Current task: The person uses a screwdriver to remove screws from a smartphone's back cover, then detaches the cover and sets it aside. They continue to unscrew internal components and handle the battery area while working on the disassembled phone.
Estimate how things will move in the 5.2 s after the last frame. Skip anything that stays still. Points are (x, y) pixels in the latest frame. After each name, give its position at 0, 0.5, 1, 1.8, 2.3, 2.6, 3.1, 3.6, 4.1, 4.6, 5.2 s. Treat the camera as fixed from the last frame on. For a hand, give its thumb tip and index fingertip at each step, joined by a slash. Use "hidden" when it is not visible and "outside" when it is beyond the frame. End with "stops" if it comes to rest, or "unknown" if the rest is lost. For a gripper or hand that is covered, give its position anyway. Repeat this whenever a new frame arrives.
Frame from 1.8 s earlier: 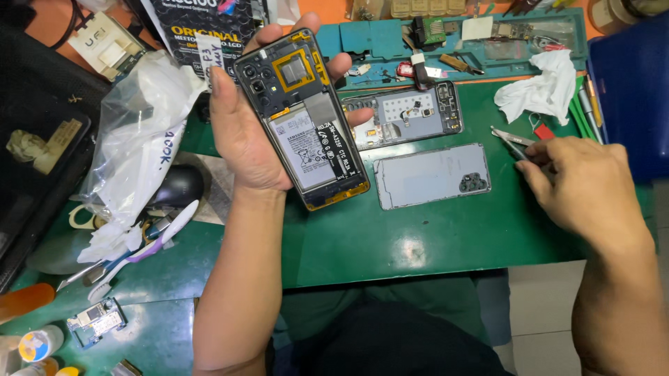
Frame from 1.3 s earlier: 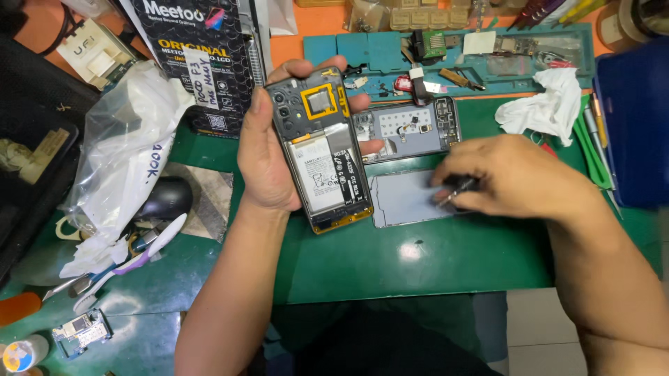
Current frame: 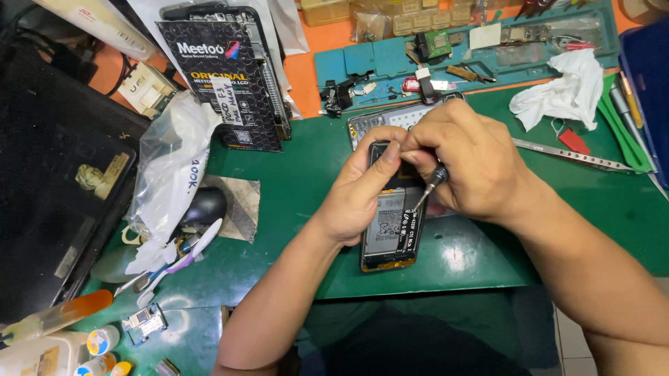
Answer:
opened smartphone with exposed battery: (394, 206) (389, 203) (377, 181) (369, 174) (363, 172) (364, 170) (373, 150) (364, 148) (362, 148) (308, 147) (297, 146)
precision screwdriver: (438, 178) (445, 170) (427, 133) (421, 137) (448, 113) (451, 112) (458, 125) (452, 121) (448, 123) (439, 136) (410, 162)
left hand: (395, 150)/(405, 144) (402, 149)/(413, 147) (353, 123)/(361, 122) (356, 127)/(362, 125) (308, 116)/(370, 91) (317, 122)/(374, 94) (354, 147)/(379, 97) (344, 149)/(369, 96) (339, 151)/(369, 96) (222, 127)/(297, 81) (244, 101)/(269, 80)
right hand: (414, 150)/(413, 144) (419, 151)/(421, 138) (437, 140)/(440, 132) (432, 148)/(431, 132) (466, 117)/(453, 114) (465, 116)/(452, 114) (472, 130)/(471, 121) (457, 129)/(465, 108) (458, 125)/(457, 119) (443, 141)/(446, 126) (415, 171)/(406, 156)

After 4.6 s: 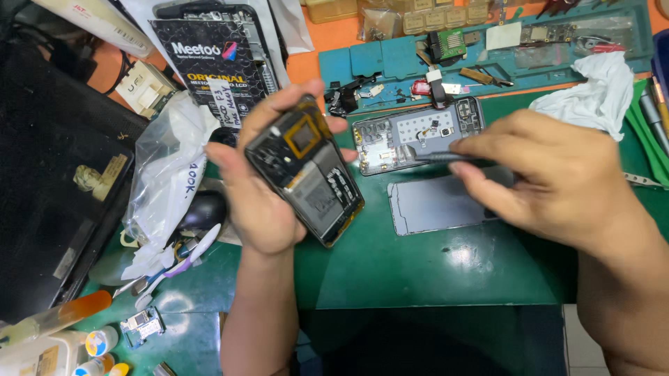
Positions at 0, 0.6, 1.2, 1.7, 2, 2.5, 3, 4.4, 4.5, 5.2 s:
opened smartphone with exposed battery: (307, 172) (297, 167) (355, 200) (363, 201) (363, 203) (361, 198) (352, 206) (358, 196) stops
precision screwdriver: (452, 157) (420, 180) (458, 137) (452, 146) (447, 148) (445, 150) (430, 171) (448, 192) (446, 194) (448, 199)
left hand: (213, 153)/(298, 100) (241, 120)/(269, 95) (355, 138)/(370, 133) (361, 141)/(373, 143) (361, 143)/(370, 144) (359, 140)/(369, 139) (287, 154)/(381, 145) (429, 235)/(390, 163) (427, 231)/(386, 161) (429, 230)/(394, 164)
right hand: (456, 163)/(459, 147) (424, 189)/(415, 173) (462, 137)/(473, 124) (451, 149)/(462, 132) (446, 154)/(454, 136) (446, 155)/(454, 138) (444, 182)/(439, 171) (469, 199)/(457, 187) (457, 207)/(459, 179) (468, 207)/(466, 188)

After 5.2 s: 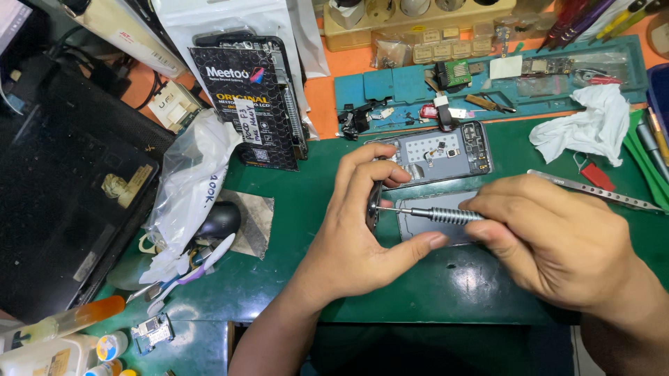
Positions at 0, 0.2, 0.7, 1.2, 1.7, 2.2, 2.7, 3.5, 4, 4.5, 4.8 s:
opened smartphone with exposed battery: (374, 209) (374, 209) (374, 210) (369, 213) (323, 195) (337, 196) (380, 225) (385, 223) (382, 219) stops
precision screwdriver: (457, 216) (457, 214) (458, 215) (454, 208) (427, 198) (434, 189) (473, 172) (466, 177) (459, 188) (435, 217) (437, 222)
left hand: (440, 245)/(407, 182) (441, 243)/(408, 181) (438, 240)/(406, 180) (435, 248)/(402, 179) (282, 141)/(302, 138) (334, 144)/(335, 124) (402, 182)/(401, 177) (394, 174)/(399, 172) (325, 148)/(398, 149) (313, 159)/(392, 156) (319, 178)/(399, 159)
right hand: (476, 225)/(474, 207) (475, 220)/(469, 206) (457, 236)/(463, 196) (462, 221)/(466, 197) (440, 201)/(433, 188) (450, 193)/(444, 177) (483, 175)/(492, 163) (478, 185)/(482, 175) (471, 200)/(475, 184) (445, 233)/(431, 220) (442, 237)/(436, 211)

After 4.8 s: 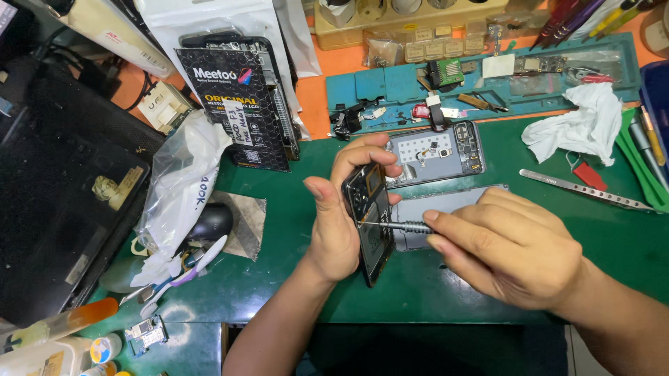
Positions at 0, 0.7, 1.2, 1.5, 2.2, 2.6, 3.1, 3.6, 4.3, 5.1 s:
opened smartphone with exposed battery: (369, 222) (383, 226) (383, 227) (380, 227) (328, 202) (336, 213) (375, 241) (376, 238) (376, 235) (365, 218)
precision screwdriver: (429, 228) (441, 249) (441, 247) (437, 247) (434, 209) (445, 194) (463, 184) (463, 183) (462, 189) (442, 195)
left hand: (307, 184)/(391, 163) (326, 209)/(402, 178) (332, 212)/(405, 182) (331, 210)/(401, 180) (287, 146)/(317, 143) (334, 153)/(340, 147) (388, 184)/(400, 188) (387, 185)/(394, 186) (386, 176)/(391, 187) (319, 153)/(375, 154)
right hand: (433, 242)/(428, 216) (463, 269)/(451, 244) (448, 266)/(450, 229) (446, 262)/(447, 237) (442, 218)/(437, 206) (452, 204)/(453, 187) (471, 191)/(484, 170) (468, 192)/(481, 170) (470, 199)/(479, 183) (454, 212)/(451, 193)

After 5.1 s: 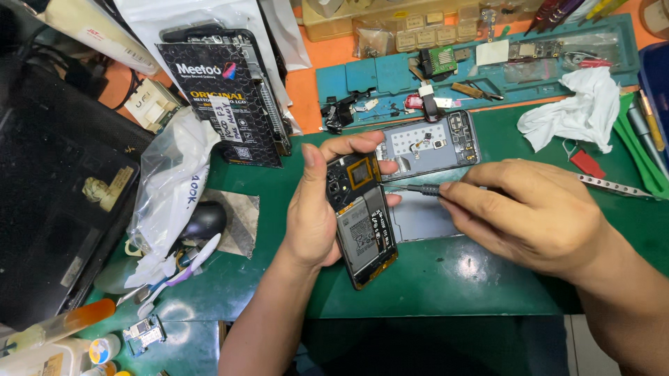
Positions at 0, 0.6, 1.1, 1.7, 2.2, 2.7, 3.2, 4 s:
opened smartphone with exposed battery: (360, 216) (367, 224) (368, 227) (370, 228) (369, 227) (369, 227) (314, 198) (322, 253)
precision screwdriver: (439, 190) (435, 193) (436, 195) (436, 194) (435, 193) (435, 193) (467, 155) (441, 205)
left hand: (310, 150)/(368, 149) (338, 165)/(382, 161) (346, 171)/(384, 163) (349, 175)/(385, 163) (350, 172)/(385, 164) (346, 170)/(384, 163) (241, 146)/(291, 116) (254, 203)/(297, 183)
right hand: (452, 207)/(448, 188) (456, 210)/(437, 180) (459, 211)/(449, 183) (450, 211)/(447, 181) (449, 203)/(450, 187) (442, 206)/(451, 193) (471, 168)/(480, 145) (432, 218)/(437, 196)

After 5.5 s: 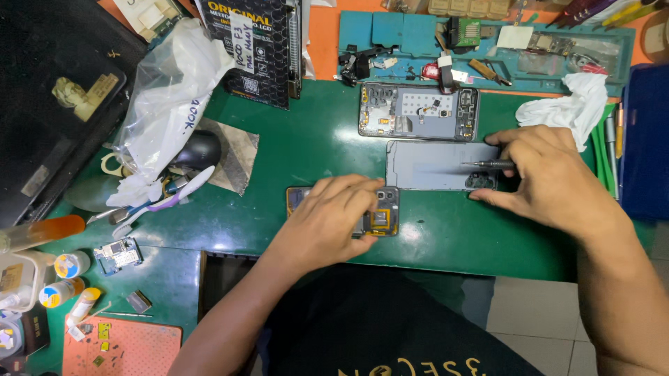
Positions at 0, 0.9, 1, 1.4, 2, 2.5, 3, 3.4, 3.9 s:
opened smartphone with exposed battery: (343, 211) (393, 217) stops
precision screwdriver: (498, 165) (488, 173) (496, 170) (504, 170) (524, 167) (486, 202) (469, 195) (460, 193) (446, 188)
gray phone back cover: (442, 166) (419, 165) (425, 165) (432, 165) (424, 164) stops
left hand: (372, 242)/(368, 211) (416, 203)/(409, 196) (418, 186)/(416, 182) (425, 176)/(415, 182) (414, 164)/(412, 162) (416, 176)/(407, 136) (403, 177)/(391, 126) (392, 173)/(381, 122) (384, 175)/(368, 120)
right hand: (477, 200)/(506, 164) (453, 201)/(493, 168) (457, 197)/(498, 171) (477, 176)/(506, 168) (526, 176)/(527, 173) (500, 210)/(501, 202) (485, 203)/(487, 193) (476, 198)/(475, 190) (464, 194)/(461, 185)

